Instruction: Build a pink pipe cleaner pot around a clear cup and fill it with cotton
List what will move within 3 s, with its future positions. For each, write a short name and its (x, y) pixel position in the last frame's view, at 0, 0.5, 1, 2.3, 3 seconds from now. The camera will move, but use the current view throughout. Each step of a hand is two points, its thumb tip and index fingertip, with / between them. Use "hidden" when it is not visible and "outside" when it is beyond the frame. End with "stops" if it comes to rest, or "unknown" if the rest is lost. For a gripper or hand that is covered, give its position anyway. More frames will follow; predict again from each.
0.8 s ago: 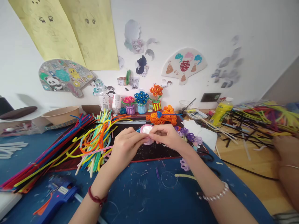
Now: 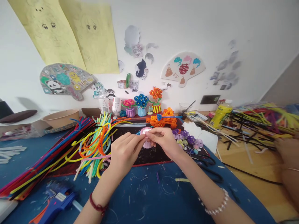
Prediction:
pink pipe cleaner: (105, 157) (106, 151) (106, 156) (107, 154) (109, 154)
left hand: (145, 140)/(146, 139) (146, 142)/(148, 144) (146, 141)/(146, 140) (145, 137)/(146, 139) (146, 139)/(146, 146)
right hand: (145, 134)/(145, 139) (149, 142)/(151, 144) (149, 135)/(148, 140) (146, 138)/(148, 138) (147, 143)/(147, 146)

